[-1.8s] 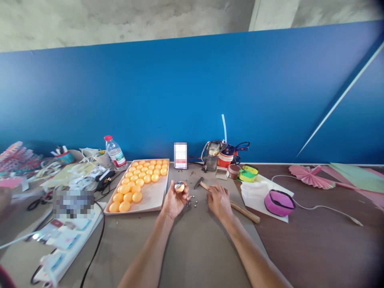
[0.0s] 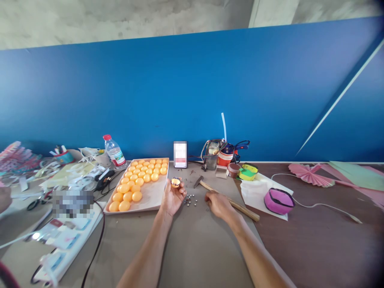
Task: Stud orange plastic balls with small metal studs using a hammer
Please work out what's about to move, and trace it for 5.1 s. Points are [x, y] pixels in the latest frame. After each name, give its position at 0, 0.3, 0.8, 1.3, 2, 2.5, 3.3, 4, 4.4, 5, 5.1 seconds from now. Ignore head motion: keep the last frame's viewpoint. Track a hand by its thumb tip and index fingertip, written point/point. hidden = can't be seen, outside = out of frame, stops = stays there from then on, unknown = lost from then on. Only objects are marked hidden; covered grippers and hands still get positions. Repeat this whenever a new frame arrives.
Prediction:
orange ball with metal studs: [176, 183] [183, 185] [190, 186] [193, 187] [193, 187] [193, 188] [194, 188] [195, 189] [191, 187] [188, 185] [188, 185]
left hand: [171, 179]/[180, 180] [178, 181]/[186, 180] [188, 188]/[190, 178] [192, 191]/[194, 184] [194, 192]/[194, 184] [195, 193]/[194, 185] [196, 192]/[194, 186] [198, 193]/[195, 186] [191, 187]/[192, 184] [186, 185]/[190, 184] [186, 184]/[189, 184]
right hand: [211, 202]/[206, 202] [204, 195]/[202, 195] [200, 192]/[200, 190] [198, 192]/[198, 194] [198, 192]/[197, 194] [197, 192]/[197, 195] [198, 191]/[199, 194] [198, 191]/[199, 195] [202, 194]/[199, 191] [196, 203]/[194, 198] [195, 205]/[193, 199]

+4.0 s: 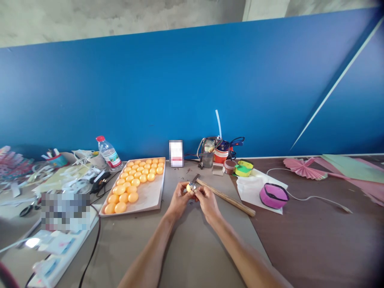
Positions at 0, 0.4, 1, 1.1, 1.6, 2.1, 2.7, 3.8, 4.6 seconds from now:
orange ball with metal studs: [191, 187] [187, 186] [184, 184] [184, 184] [185, 183] [186, 185] [190, 186] [192, 188] [187, 185]
left hand: [194, 192]/[191, 185] [187, 186]/[188, 183] [182, 184]/[186, 183] [182, 183]/[185, 183] [182, 183]/[185, 184] [184, 185]/[187, 185] [189, 188]/[192, 186] [193, 191]/[194, 186] [186, 186]/[187, 183]
right hand: [194, 189]/[196, 193] [199, 193]/[196, 189] [193, 202]/[191, 196] [192, 203]/[190, 198] [195, 199]/[194, 202] [197, 188]/[196, 191] [194, 189]/[195, 190] [194, 189]/[198, 192] [213, 190]/[212, 188]

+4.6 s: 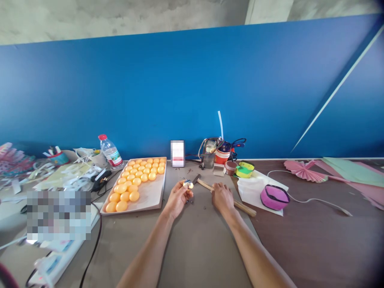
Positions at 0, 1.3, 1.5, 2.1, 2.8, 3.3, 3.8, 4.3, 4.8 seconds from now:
orange ball with metal studs: [188, 185] [179, 180] [180, 180] [181, 181] [185, 182] [192, 187] stops
left hand: [187, 186]/[189, 183] [176, 180]/[178, 180] [177, 181]/[178, 181] [179, 181]/[180, 182] [183, 183]/[185, 182] [191, 188]/[192, 185] [192, 189]/[193, 186] stops
right hand: [214, 191]/[213, 189] [212, 186]/[212, 185] [213, 188]/[213, 188] [207, 206]/[201, 206] [199, 195]/[200, 194] [200, 189]/[199, 188] [196, 190]/[196, 191] stops

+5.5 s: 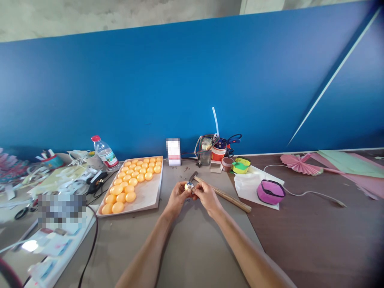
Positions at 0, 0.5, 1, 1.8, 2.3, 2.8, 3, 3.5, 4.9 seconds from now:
orange ball with metal studs: [189, 186] [186, 184] [185, 184] [185, 184] [174, 179] [175, 179] [176, 180] [184, 185] [188, 188]
left hand: [190, 189]/[190, 184] [185, 186]/[186, 181] [186, 187]/[187, 182] [185, 186]/[186, 181] [173, 179]/[174, 178] [173, 180]/[174, 177] [174, 180]/[177, 179] [182, 185]/[184, 180] [187, 189]/[190, 183]
right hand: [192, 188]/[196, 190] [196, 186]/[194, 183] [193, 189]/[189, 185] [194, 189]/[189, 184] [191, 201]/[188, 201] [195, 194]/[192, 195] [191, 190]/[193, 192] [192, 188]/[192, 187] [192, 187]/[194, 190]

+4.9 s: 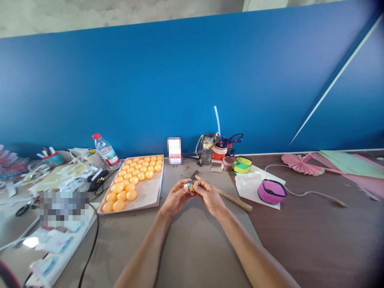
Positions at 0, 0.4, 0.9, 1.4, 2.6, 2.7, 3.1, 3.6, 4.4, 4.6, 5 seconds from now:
orange ball with metal studs: [189, 186] [189, 187] [190, 186] [185, 183] [175, 181] [175, 180] [176, 180] [172, 180] [176, 183] [179, 183] [180, 184]
wooden-handled hammer: [221, 192] [221, 192] [221, 192] [221, 192] [204, 185] [205, 184] [204, 184] [217, 188] [219, 192] stops
left hand: [188, 187]/[191, 181] [189, 188]/[192, 182] [189, 188]/[192, 182] [182, 184]/[183, 174] [170, 178]/[175, 174] [171, 178]/[175, 173] [172, 179]/[176, 174] [166, 177]/[173, 172] [172, 179]/[176, 176] [175, 180]/[178, 176] [177, 180]/[181, 176]
right hand: [194, 186]/[195, 189] [194, 187]/[195, 190] [195, 185]/[199, 186] [213, 188]/[212, 185] [203, 186]/[200, 186] [204, 185]/[201, 183] [204, 185]/[199, 184] [210, 181]/[208, 180] [192, 196]/[183, 187] [192, 197]/[184, 192] [191, 196]/[189, 198]

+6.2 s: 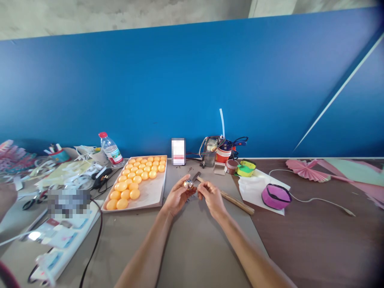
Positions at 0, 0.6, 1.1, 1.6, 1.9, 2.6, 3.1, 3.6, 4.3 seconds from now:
left hand: [188, 186]/[189, 176] [190, 188]/[192, 180] [191, 188]/[193, 181] [191, 188]/[193, 181] [192, 189]/[193, 181] [192, 188]/[193, 181] [193, 189]/[194, 182] [195, 190]/[194, 183] [186, 183]/[188, 176]
right hand: [199, 186]/[199, 188] [195, 188]/[196, 191] [195, 188]/[197, 191] [196, 189]/[196, 190] [196, 188]/[196, 191] [197, 188]/[196, 191] [197, 189]/[197, 191] [196, 189]/[198, 192] [206, 185]/[205, 184]

